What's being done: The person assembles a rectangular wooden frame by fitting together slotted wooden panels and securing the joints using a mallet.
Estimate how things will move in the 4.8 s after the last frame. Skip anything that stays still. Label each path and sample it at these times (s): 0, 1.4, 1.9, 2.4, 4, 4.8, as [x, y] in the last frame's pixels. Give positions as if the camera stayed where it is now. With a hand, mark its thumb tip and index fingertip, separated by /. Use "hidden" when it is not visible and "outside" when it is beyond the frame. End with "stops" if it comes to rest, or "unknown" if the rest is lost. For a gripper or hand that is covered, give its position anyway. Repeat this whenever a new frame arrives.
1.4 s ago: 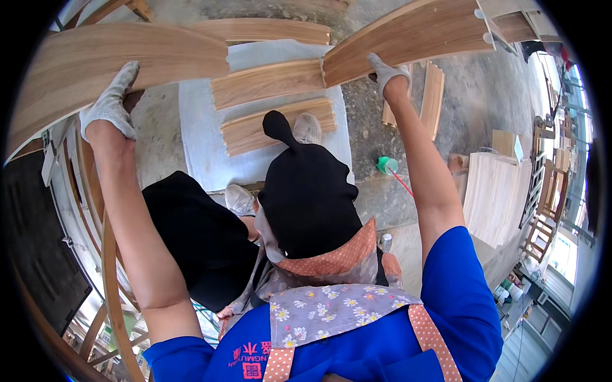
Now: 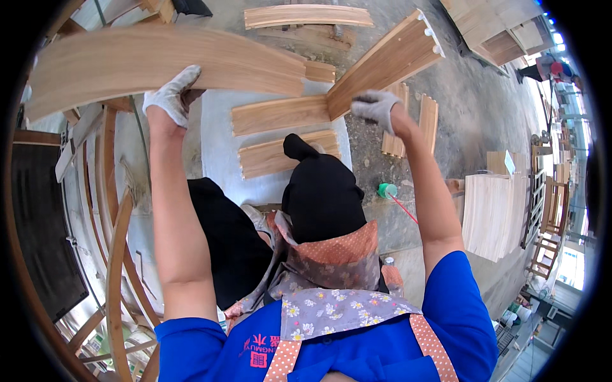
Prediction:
long slotted wooden panel: [172, 57] [292, 44] [159, 97] [169, 105] [183, 96] [208, 71]
mallet with wooden handle: [389, 267] hidden hidden [388, 266] [384, 257] [392, 42]
left hand: [191, 68]/[190, 63] [226, 48]/[244, 50] [177, 106]/[157, 96] [174, 105]/[159, 100] [193, 94]/[184, 96] [222, 88]/[213, 93]
right hand: [351, 109]/[355, 100] [367, 48]/[343, 46] [360, 171]/[357, 174] [357, 256]/[365, 255] [374, 278]/[375, 274] outside

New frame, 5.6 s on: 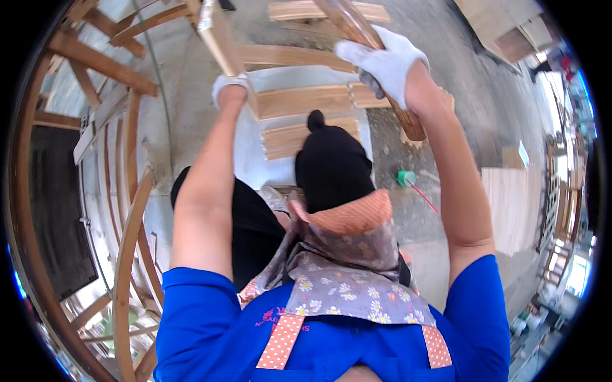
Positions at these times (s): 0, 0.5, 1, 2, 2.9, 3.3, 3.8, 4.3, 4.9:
long slotted wooden panel: [368, 96] [368, 96] [368, 96] [416, 51] [407, 46] [408, 52] [403, 50] [425, 55] [413, 44]
mallet with wooden handle: [363, 43] [387, 181] [369, 193] [369, 193] [369, 193] [369, 193] [369, 193] [368, 195] [420, 154]
left hand: [243, 74]/[233, 78] [262, 119]/[254, 108] [279, 129]/[272, 109] [286, 137]/[280, 117] [285, 140]/[282, 117] [294, 132]/[289, 105] [417, 17]/[398, 5] [426, 46]/[408, 4] [410, 49]/outside
right hand: [341, 51]/[351, 54] [380, 205]/[389, 202] [397, 126]/[393, 136] [422, 88]/[421, 87] [379, 76]/[383, 78] [373, 81]/[378, 85] [358, 78]/[364, 73] [361, 206]/[374, 206] [406, 172]/[404, 174]

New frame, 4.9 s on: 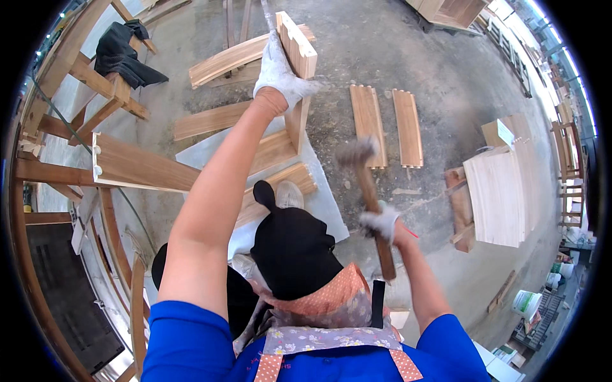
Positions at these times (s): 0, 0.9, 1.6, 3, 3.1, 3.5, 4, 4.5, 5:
long slotted wooden panel: [300, 91] [306, 108] [297, 102] [300, 91] stops
short slotted wooden panel: [277, 183] [277, 183] [277, 183] [269, 197] [271, 190] [247, 185] [246, 162] [222, 123] [91, 138]
mallet with wooden handle: [370, 196] hidden [357, 84] [352, 232] stops
left hand: [323, 80]/[275, 31] [331, 85]/[285, 33] [328, 87]/[292, 37] [262, 210]/[256, 184] [262, 206]/[257, 179] [248, 210]/[243, 170] [242, 195]/[226, 147] [204, 192]/[161, 121] [200, 177]/[141, 122]

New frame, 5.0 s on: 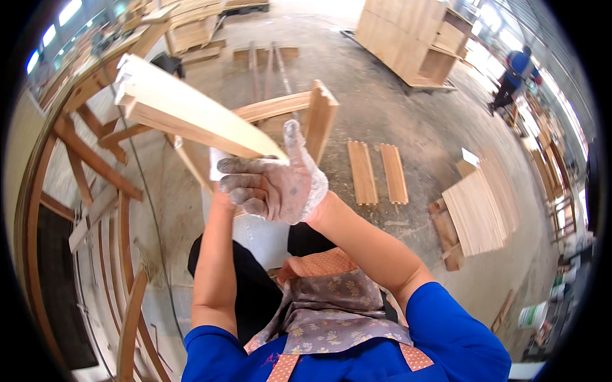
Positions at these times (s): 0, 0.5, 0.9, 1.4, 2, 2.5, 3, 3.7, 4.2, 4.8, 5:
long slotted wooden panel: [191, 164] [193, 160] [195, 158] [216, 184] [209, 179] [202, 165] stops
long slotted wooden panel: [319, 129] [319, 129] [319, 129] [319, 129] [319, 129] [322, 140] [321, 135] [317, 146] stops
short slotted wooden panel: [196, 113] [161, 123] [201, 112] [246, 104] [260, 112] [290, 99] [282, 102] [280, 101] [277, 106] [269, 106] [266, 106]
mallet with wooden handle: [356, 249] [356, 249] [356, 249] [356, 249] [356, 249] [356, 249] [356, 249] [354, 262] [379, 173] [369, 94] [368, 85]
left hand: [272, 156]/[234, 118] [215, 146]/[212, 133] [161, 150]/[172, 144] [193, 142]/[189, 139] [190, 144]/[169, 146] [283, 129]/[274, 81] [272, 127]/[267, 88] [265, 122]/[266, 83] [272, 121]/[269, 86] unknown
right hand: [306, 121]/[231, 165] [229, 110]/[214, 113] [263, 100]/[255, 104] [252, 119]/[247, 122] [282, 157]/[278, 163] [322, 130]/[341, 111] [316, 139]/[320, 126] [343, 280]/[352, 282] [370, 194]/[375, 194] [365, 105]/[374, 101] [360, 105]/[369, 99]

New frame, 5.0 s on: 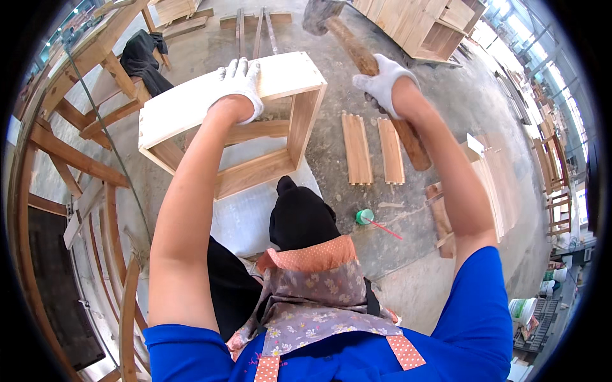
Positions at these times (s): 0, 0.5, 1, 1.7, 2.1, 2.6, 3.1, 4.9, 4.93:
long slotted wooden panel: [169, 158] [169, 158] [169, 158] [169, 158] [169, 158] [169, 158] [169, 158] [178, 191] [180, 192]
short slotted wooden panel: [232, 91] [228, 93] hidden hidden [222, 95] [223, 92] [224, 93] [181, 112] [183, 111]
mallet with wooden handle: [365, 62] [368, 86] [367, 68] [342, 77] [341, 64] [364, 60] [361, 81] [348, 105] [346, 106]
right hand: [354, 84]/[365, 77] [367, 109]/[377, 102] [362, 90]/[374, 82] [353, 86]/[362, 72] [345, 78]/[355, 72] [359, 88]/[371, 81] [363, 104]/[371, 96] [363, 122]/[370, 116] [363, 122]/[370, 116]

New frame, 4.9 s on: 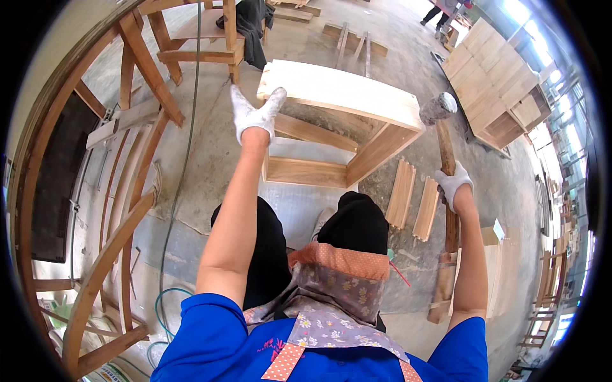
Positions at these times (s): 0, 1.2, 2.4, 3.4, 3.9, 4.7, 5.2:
long slotted wooden panel: [267, 155] [259, 149] [265, 160] [260, 161] [260, 160] [278, 95] [277, 95]
short slotted wooden panel: [342, 92] [312, 87] [327, 93] stops
mallet with wooden handle: [447, 158] [329, 61] [323, 103] [342, 66] [367, 46] [360, 64] [356, 50]
left hand: [287, 89]/[242, 84] [301, 93]/[273, 88] [292, 113]/[280, 100] [286, 114]/[279, 103] stops
right hand: [438, 174]/[444, 172] [319, 85]/[334, 76] [329, 118]/[338, 110] [327, 83]/[339, 77] [338, 76]/[353, 69] [342, 94]/[358, 89] [324, 76]/[345, 67]

